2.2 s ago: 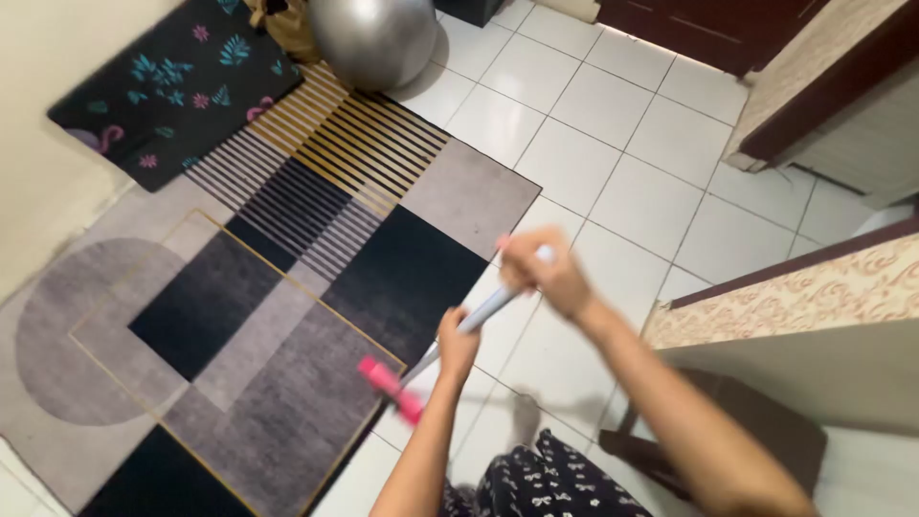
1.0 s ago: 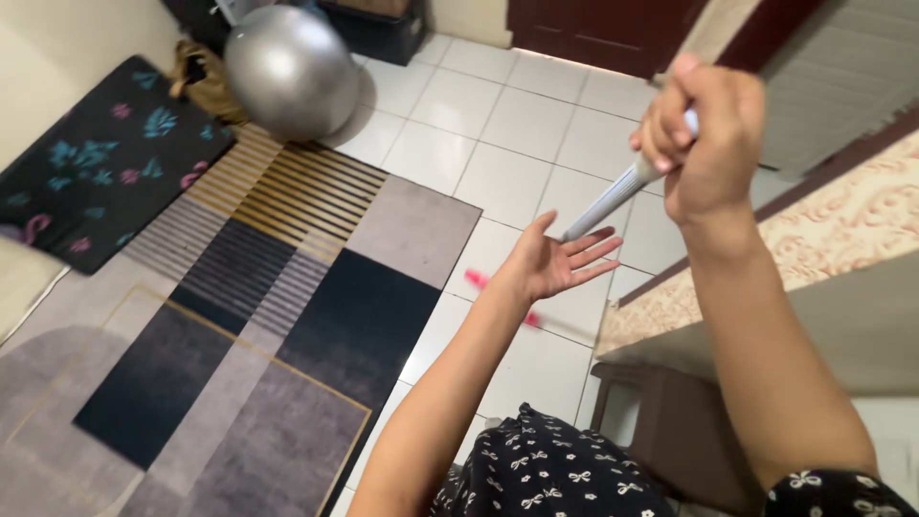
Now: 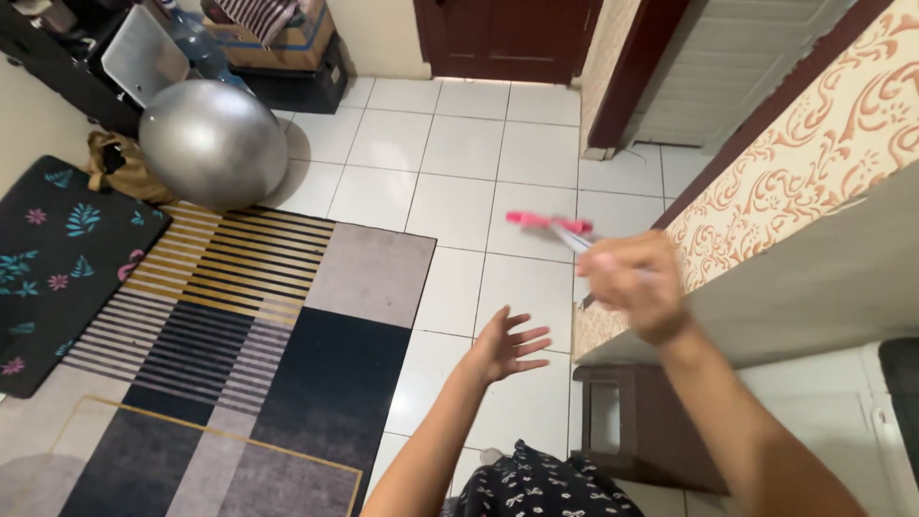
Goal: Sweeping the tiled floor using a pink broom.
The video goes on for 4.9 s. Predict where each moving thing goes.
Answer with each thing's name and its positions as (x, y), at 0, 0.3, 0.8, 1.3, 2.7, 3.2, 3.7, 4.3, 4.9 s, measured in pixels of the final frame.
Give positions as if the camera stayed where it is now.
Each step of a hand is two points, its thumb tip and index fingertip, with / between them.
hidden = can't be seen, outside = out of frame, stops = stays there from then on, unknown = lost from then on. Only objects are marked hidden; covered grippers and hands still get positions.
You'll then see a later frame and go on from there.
pink broom with pale handle: (572, 238) (530, 319) (454, 345) (400, 317) (273, 336) (184, 439) (331, 252) (370, 184) (303, 240)
left hand: (506, 308)/(530, 317) (534, 283)/(579, 305) (485, 316)/(489, 317) (442, 296)/(451, 303) (337, 307)/(350, 305) (245, 385)/(261, 376) (375, 240)/(386, 239) (409, 186)/(422, 187) (340, 230)/(341, 235)
right hand: (610, 260)/(606, 284) (656, 204)/(661, 276) (494, 284)/(516, 330) (377, 348)/(399, 369) (135, 306)/(178, 340) (157, 302)/(192, 329) (246, 163)/(273, 199) (333, 44)/(363, 102) (294, 124)/(308, 158)

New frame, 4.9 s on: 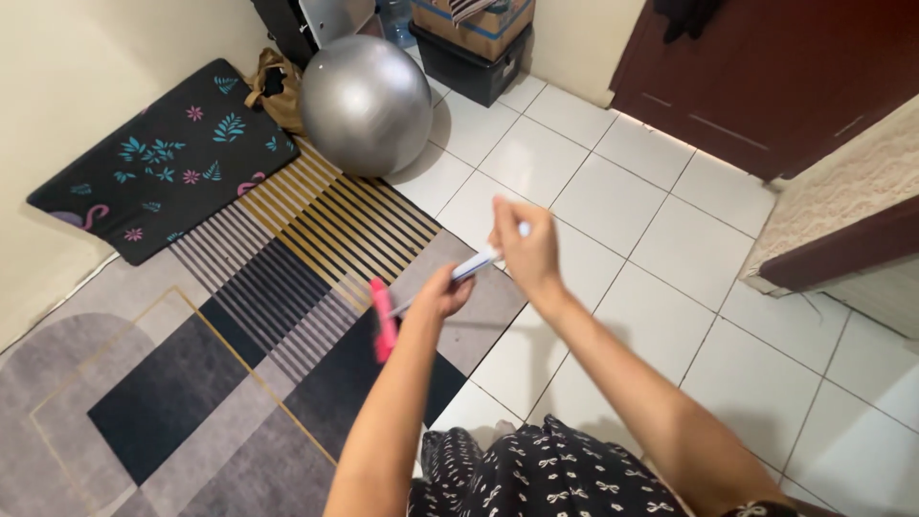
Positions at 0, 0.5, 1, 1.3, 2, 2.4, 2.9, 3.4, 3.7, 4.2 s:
pink broom with pale handle: (435, 287) (429, 244) (283, 230) (307, 202) (299, 125) (298, 206) (420, 169) (491, 154) (544, 244) (607, 301)
left hand: (462, 264)/(461, 270) (453, 215)/(462, 228) (326, 209)/(335, 208) (349, 204)/(353, 202) (342, 141)/(354, 140) (349, 207)/(359, 206) (478, 205)/(484, 187) (556, 180)/(556, 177) (625, 243)/(606, 258) (632, 333)/(637, 329)
right hand: (497, 199)/(497, 240) (373, 215)/(396, 237) (299, 119)/(309, 160) (274, 102)/(289, 138) outside/(253, 42) (335, 107)/(336, 139) (351, 109)/(377, 134) (538, 22)/(556, 76) (666, 80)/(630, 124) (682, 260)/(652, 297)

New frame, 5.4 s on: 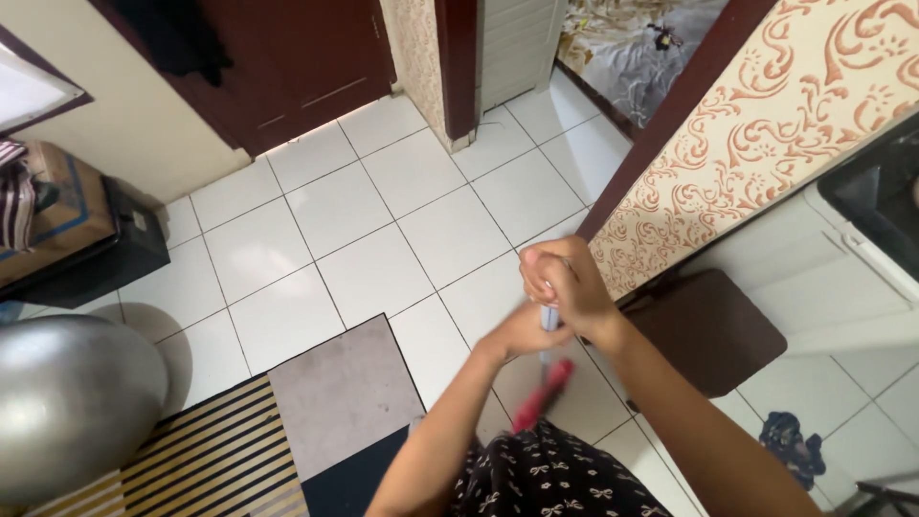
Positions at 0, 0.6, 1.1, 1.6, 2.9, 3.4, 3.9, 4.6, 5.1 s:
pink broom with pale handle: (547, 345) (430, 207) (466, 184) (392, 117) (478, 24) (506, 48) (530, 62) (448, 25) outside
left hand: (570, 331)/(569, 323) (486, 232)/(483, 231) (492, 183)/(500, 170) (428, 130)/(430, 136) (506, 41)/(508, 36) (531, 67)/(532, 51) (548, 57)/(551, 42) (463, 34)/(456, 21) (524, 23)/(520, 34)
right hand: (536, 258)/(556, 284) (486, 221)/(488, 234) (432, 79)/(431, 91) (404, 88)/(405, 93) outside outside outside outside outside

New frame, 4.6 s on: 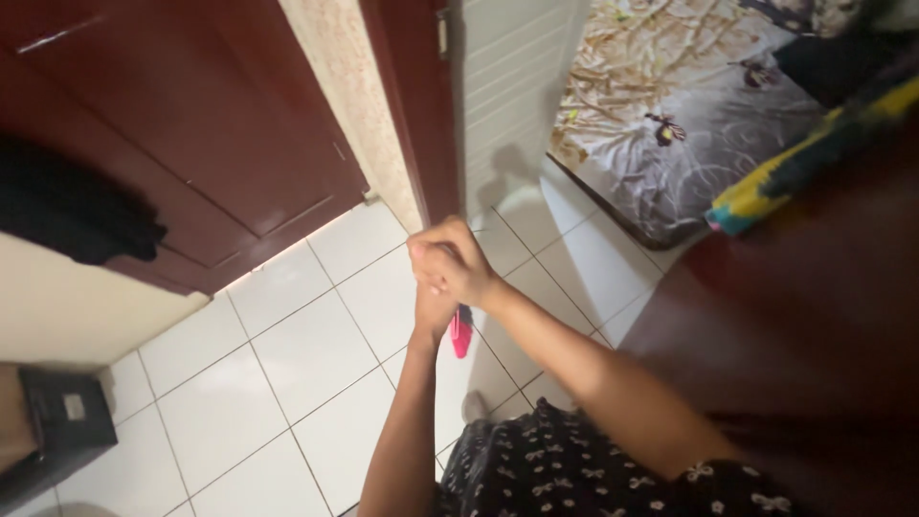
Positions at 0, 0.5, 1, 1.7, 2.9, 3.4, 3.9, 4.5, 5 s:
pink broom with pale handle: (457, 304) (509, 243) (605, 155) (514, 157) (370, 259) (408, 232) (401, 253) (369, 251) (256, 335)
left hand: (469, 271)/(457, 252) (544, 242)/(537, 247) (632, 176)/(628, 176) (533, 183)/(530, 180) (395, 242)/(383, 239) (429, 213)/(430, 218) (440, 250)/(431, 251) (396, 255)/(387, 249) (303, 283)/(294, 279)
right hand: (418, 248)/(445, 273) (554, 155)/(565, 196) (638, 104)/(633, 115) (508, 124)/(525, 139) (362, 161)/(388, 192) (347, 115)/(387, 147) (412, 184)/(432, 209) (388, 235)/(398, 247) (193, 166)/(233, 184)

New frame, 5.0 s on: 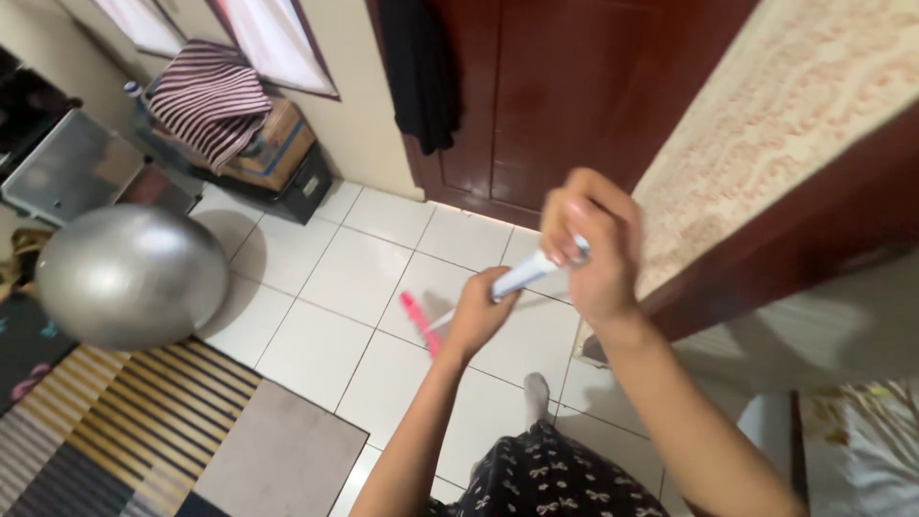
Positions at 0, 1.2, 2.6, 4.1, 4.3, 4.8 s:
pink broom with pale handle: (471, 304) (380, 292) (367, 209) (516, 244) (519, 284) (551, 249)
left hand: (522, 294)/(520, 284) (427, 271)/(427, 270) (422, 205)/(412, 194) (573, 231)/(553, 251) (561, 279)/(539, 293) (584, 270)/(585, 267)
right hand: (576, 202)/(583, 232) (387, 174)/(410, 213) (391, 127)/(388, 149) (629, 64)/(599, 118) (565, 180)/(565, 219) (572, 233)/(570, 236)

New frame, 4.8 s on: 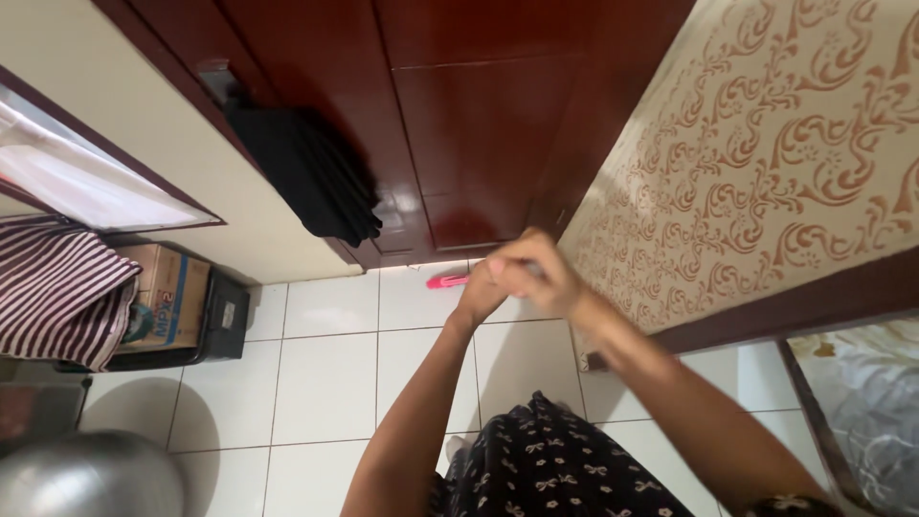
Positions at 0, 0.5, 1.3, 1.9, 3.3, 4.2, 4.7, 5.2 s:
pink broom with pale handle: (485, 277) (554, 284) (522, 262) (448, 273) (428, 329) (327, 335) (211, 346) (203, 353)
left hand: (523, 275)/(522, 270) (583, 261)/(579, 265) (553, 259)/(552, 258) (489, 292)/(486, 286) (494, 347)/(488, 345) (394, 320)/(395, 315) (280, 327)/(276, 319) (291, 323)/(284, 317)
right hand: (500, 266)/(499, 267) (533, 214)/(566, 235) (591, 191)/(608, 229) (480, 278)/(483, 289) (514, 392)/(528, 414) (315, 298)/(335, 327) (241, 315)/(246, 328) (150, 279)/(175, 306)

